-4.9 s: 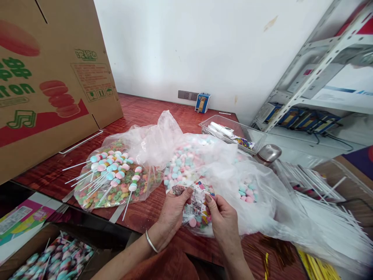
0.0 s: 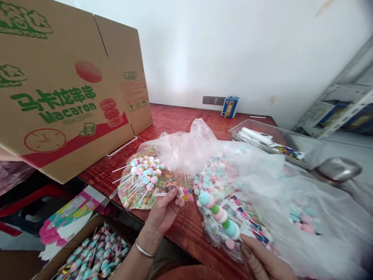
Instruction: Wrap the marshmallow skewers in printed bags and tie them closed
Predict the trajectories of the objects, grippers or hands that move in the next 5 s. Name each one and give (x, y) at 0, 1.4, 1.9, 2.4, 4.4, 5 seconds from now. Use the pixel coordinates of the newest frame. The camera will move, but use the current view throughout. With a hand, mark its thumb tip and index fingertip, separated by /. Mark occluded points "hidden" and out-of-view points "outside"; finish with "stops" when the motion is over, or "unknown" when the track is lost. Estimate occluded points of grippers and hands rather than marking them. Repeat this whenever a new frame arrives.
marshmallow skewer with green candies: hidden hidden hidden (248, 235) (240, 220) (241, 220)
clear printed candy bag: (175, 193) (200, 203) (201, 203) (204, 202) (226, 202) (227, 201)
left hand: (176, 189)/(176, 190) (202, 198)/(202, 197) (205, 200)/(204, 199) (210, 199)/(207, 200) (229, 193)/(236, 196) (233, 192)/(236, 198)

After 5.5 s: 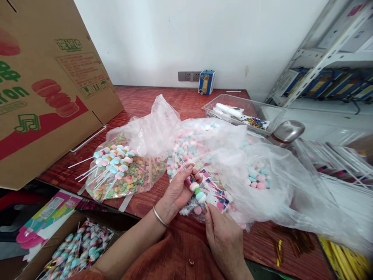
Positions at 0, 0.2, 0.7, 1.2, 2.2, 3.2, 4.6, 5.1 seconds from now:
marshmallow skewer with green candies: (196, 190) (198, 191) (197, 190) (201, 189) (199, 189) (200, 186) (203, 179) (207, 180)
clear printed candy bag: (188, 176) (192, 177) (190, 175) (195, 176) (194, 179) (197, 176) (203, 177) (207, 179)
left hand: (194, 167)/(192, 166) (200, 173)/(199, 178) (189, 164)/(194, 167) (198, 173)/(203, 180) (195, 164)/(204, 171) (208, 171)/(208, 180) (211, 188)/(213, 190) (212, 192)/(219, 195)
right hand: (208, 211)/(205, 207) (207, 209)/(204, 207) (207, 206)/(199, 214) (207, 207)/(201, 209) (207, 206)/(201, 216) (210, 204)/(205, 197) (209, 203)/(202, 193) (216, 196)/(211, 205)

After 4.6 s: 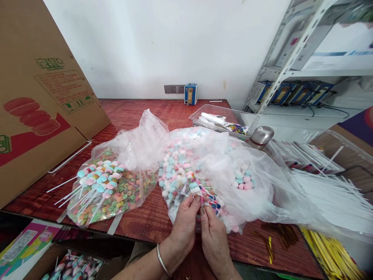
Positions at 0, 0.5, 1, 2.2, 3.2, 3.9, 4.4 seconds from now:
marshmallow skewer with green candies: (194, 187) (198, 188) (187, 182) (205, 195) (231, 202) (221, 188) (217, 186)
clear printed candy bag: (194, 185) (197, 187) (186, 180) (205, 195) (233, 201) (222, 187) (218, 185)
gold twist tie: hidden hidden hidden hidden (221, 213) (209, 203) (208, 201)
left hand: (202, 195)/(204, 197) (203, 199)/(210, 201) (195, 198)/(193, 198) (204, 207)/(202, 215) (211, 211)/(218, 204) (210, 200)/(211, 200) (202, 198)/(208, 195)
right hand: (202, 210)/(194, 201) (206, 202)/(203, 213) (210, 225)/(204, 225) (281, 232)/(280, 239) (225, 213)/(220, 217) (212, 205)/(209, 208) (207, 204)/(204, 202)

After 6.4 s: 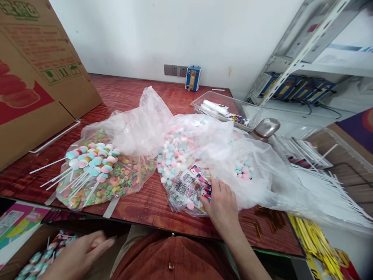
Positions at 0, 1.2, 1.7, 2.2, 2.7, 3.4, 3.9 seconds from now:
clear printed candy bag: (197, 187) (202, 177) (204, 177) (196, 174) (195, 174) (189, 179) (136, 197)
clear printed candy bag: hidden hidden hidden (192, 204) (193, 208) (191, 209) (173, 207)
right hand: (205, 191)/(209, 180) (216, 181)/(210, 180) (217, 179)/(217, 180) (208, 175)/(217, 193) (206, 183)/(204, 178) (204, 185)/(201, 193) (162, 188)/(159, 184)

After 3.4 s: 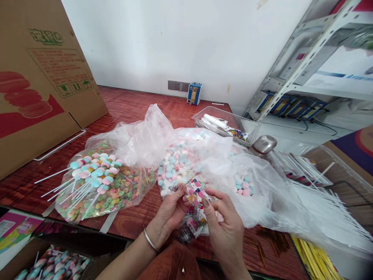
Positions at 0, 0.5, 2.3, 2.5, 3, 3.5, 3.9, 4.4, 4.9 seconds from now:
clear printed candy bag: (190, 194) (137, 211) (153, 186) (153, 184) (173, 184) (175, 180) (179, 180) (188, 177) (183, 179)
clear printed candy bag: (191, 226) (174, 222) (191, 232) stops
marshmallow skewer with red candies: (83, 162) hidden (194, 201) (193, 206) (193, 207) (190, 207) (193, 208) (198, 204) (197, 202)
left hand: (187, 186)/(185, 187) (127, 201)/(130, 205) (158, 182)/(159, 180) (161, 182)/(161, 179) (177, 176)/(178, 174) (181, 174)/(183, 177) (186, 174)/(185, 177) (193, 179)/(196, 183) (191, 177)/(194, 184)
right hand: (205, 201)/(201, 209) (163, 202)/(159, 198) (220, 236)/(209, 225) (220, 243)/(210, 230) (209, 237)/(204, 229) (206, 236)/(201, 231) (205, 235)/(200, 226) (206, 225)/(197, 236) (207, 225)/(205, 221)

